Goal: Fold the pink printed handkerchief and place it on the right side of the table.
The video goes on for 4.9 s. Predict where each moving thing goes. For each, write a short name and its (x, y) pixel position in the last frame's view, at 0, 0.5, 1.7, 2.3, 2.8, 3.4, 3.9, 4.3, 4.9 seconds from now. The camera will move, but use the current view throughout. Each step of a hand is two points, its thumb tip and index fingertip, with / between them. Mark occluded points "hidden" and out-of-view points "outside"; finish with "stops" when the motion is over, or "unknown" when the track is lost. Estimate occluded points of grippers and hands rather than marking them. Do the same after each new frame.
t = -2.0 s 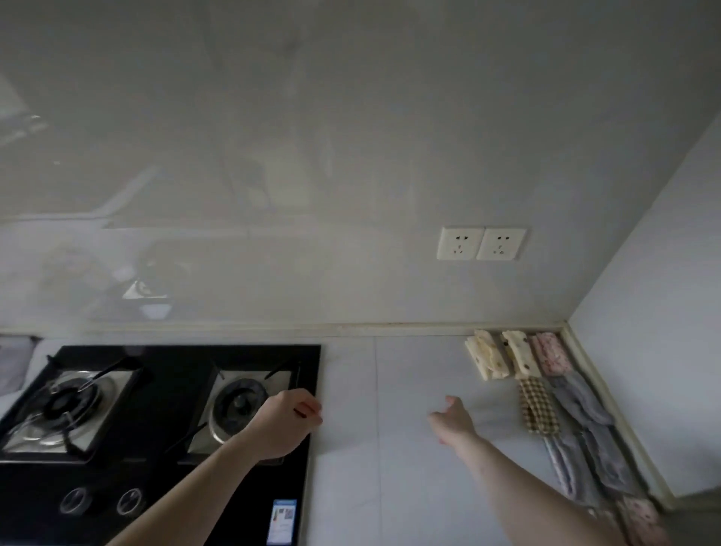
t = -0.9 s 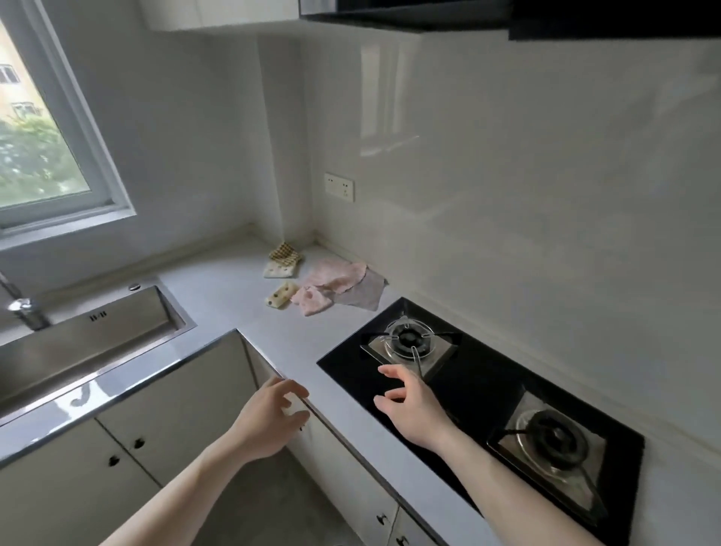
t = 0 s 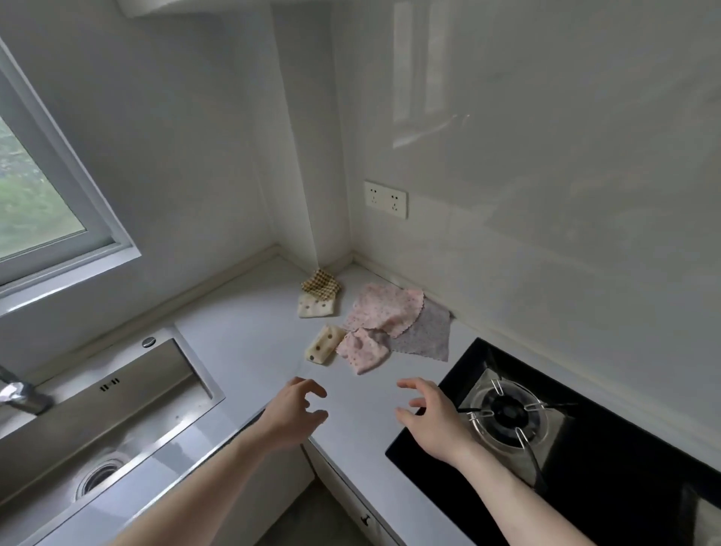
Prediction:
pink printed handkerchief: (385, 308) (385, 308) (386, 308) (381, 302) (351, 364) (352, 408) (366, 409) (380, 403) (379, 402)
left hand: (326, 411)/(327, 397) (328, 380)/(334, 367) (365, 339)/(372, 321) (352, 309)/(359, 295) (324, 348)/(322, 346) (290, 390)/(297, 383) (290, 375)/(282, 377) (330, 359)/(332, 359) (329, 369)/(327, 370)
right hand: (399, 408)/(396, 383) (385, 382)/(390, 364) (381, 375)/(388, 360) (373, 386)/(383, 371) (315, 393)/(345, 375) (345, 416)/(340, 425) (383, 414)/(377, 419) (403, 399)/(400, 400) (398, 414)/(395, 415)

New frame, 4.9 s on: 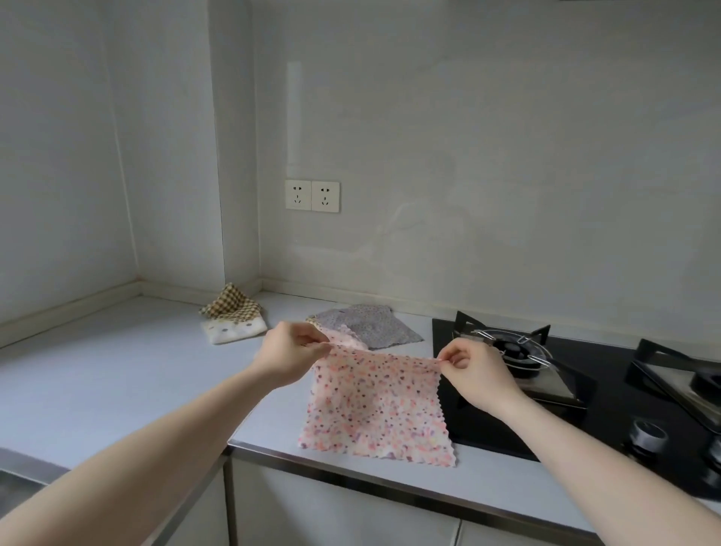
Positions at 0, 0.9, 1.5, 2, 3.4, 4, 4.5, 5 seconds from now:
pink printed handkerchief: (377, 405) (377, 433) (391, 432) (380, 429) (345, 424) (347, 427) (350, 422) (348, 411)
left hand: (329, 345)/(327, 348) (310, 444)/(314, 445) (357, 423)/(350, 388) (319, 403)/(322, 391) (310, 380)/(317, 384) (330, 392)/(318, 399) (321, 394)/(320, 408) (320, 389)/(324, 394)
right hand: (441, 365)/(440, 366) (453, 465)/(448, 466) (427, 410)/(440, 388) (430, 413)/(434, 406) (359, 385)/(369, 367) (357, 413)/(365, 395) (366, 397)/(373, 390) (381, 395)/(377, 382)

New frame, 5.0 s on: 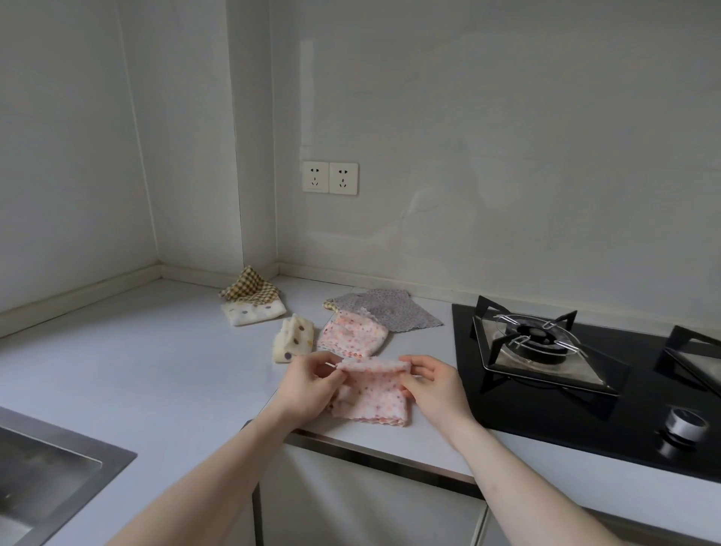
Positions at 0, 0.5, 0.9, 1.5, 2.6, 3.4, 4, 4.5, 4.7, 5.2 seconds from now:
pink printed handkerchief: (371, 391) (368, 383) (365, 381) (370, 381) (424, 93) outside hidden outside outside outside
left hand: (343, 369)/(347, 374) (339, 374)/(344, 376) (333, 377)/(340, 373) (348, 363)/(331, 363) (385, 262)/(374, 279) outside outside outside outside outside
right hand: (404, 376)/(400, 363) (395, 389)/(391, 383) (390, 393)/(389, 390) (385, 382)/(396, 395) (443, 291)/(445, 291) outside outside outside outside outside

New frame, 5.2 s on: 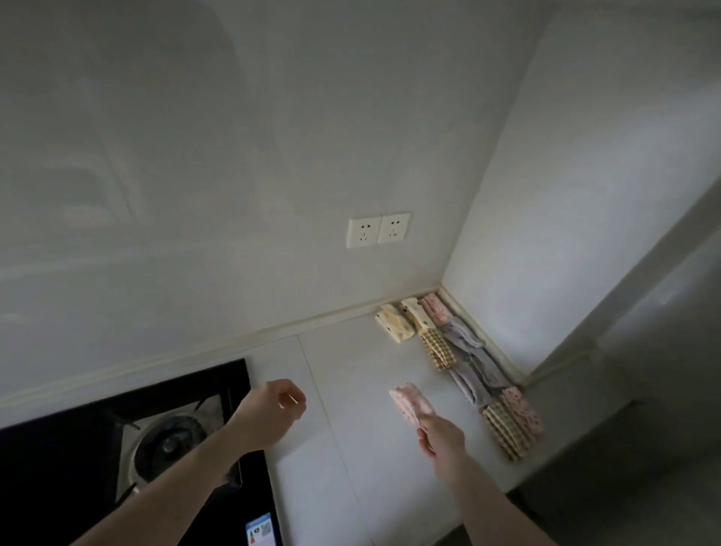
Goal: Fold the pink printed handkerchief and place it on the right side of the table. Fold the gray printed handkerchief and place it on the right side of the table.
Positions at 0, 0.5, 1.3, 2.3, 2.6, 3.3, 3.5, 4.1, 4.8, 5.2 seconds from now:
pink printed handkerchief: (412, 405) (427, 360) (431, 342) hidden hidden hidden hidden hidden hidden hidden
left hand: (302, 406)/(305, 407) (332, 381)/(333, 379) (311, 411)/(313, 408) outside unknown
right hand: (412, 400)/(411, 415) (421, 395)/(423, 394) unknown

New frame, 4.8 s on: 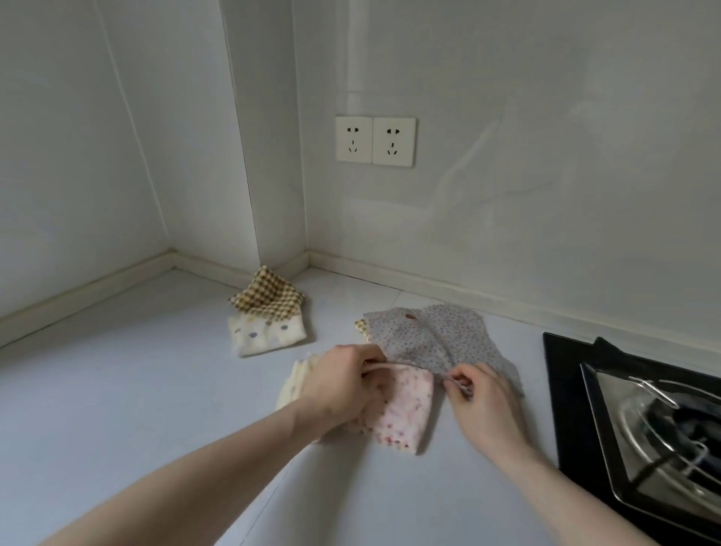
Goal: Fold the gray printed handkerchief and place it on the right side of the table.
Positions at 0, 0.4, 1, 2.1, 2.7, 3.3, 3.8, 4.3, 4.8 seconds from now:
pink printed handkerchief: (394, 405) (370, 411) outside outside stops
gray printed handkerchief: (439, 342) (454, 342) (456, 454) (430, 408) outside outside (420, 509) (435, 514) (428, 509)
left hand: (375, 368)/(383, 362) (377, 339)/(362, 351) (218, 401)/(196, 380) (322, 320)/(348, 324) outside outside (311, 510)/(303, 457) outside/(394, 512) outside/(346, 464)
right hand: (448, 383)/(451, 384) (476, 318)/(473, 326) (479, 350)/(482, 378) (662, 410)/(630, 398) outside outside (519, 511)/(520, 488) (487, 536)/(515, 483) (502, 541)/(512, 531)

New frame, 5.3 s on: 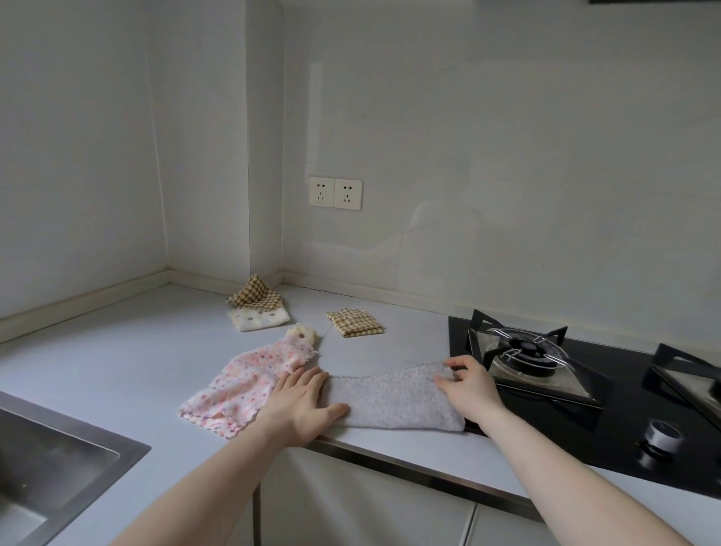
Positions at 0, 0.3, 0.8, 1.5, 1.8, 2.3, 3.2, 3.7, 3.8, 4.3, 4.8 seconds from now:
gray printed handkerchief: (389, 401) (387, 400) (355, 402) (353, 399) (357, 399) (363, 395) (360, 385) (361, 385) (361, 383) stops
left hand: (345, 399)/(328, 369) (335, 396)/(327, 370) (314, 384)/(320, 366) (331, 393)/(323, 365) (337, 390)/(326, 360) (343, 380)/(337, 360) (332, 374)/(337, 376) (339, 371)/(342, 373) (339, 372)/(341, 371) (334, 378)/(337, 377) (344, 377)/(329, 369)
right hand: (436, 380)/(444, 367) (427, 359)/(434, 345) (357, 367)/(356, 348) (364, 391)/(382, 371) (368, 378)/(382, 379) (381, 379)/(385, 364) (390, 381)/(386, 372) (391, 378)/(384, 371) (393, 381)/(384, 374) (382, 388)/(381, 391) (373, 384)/(389, 376)

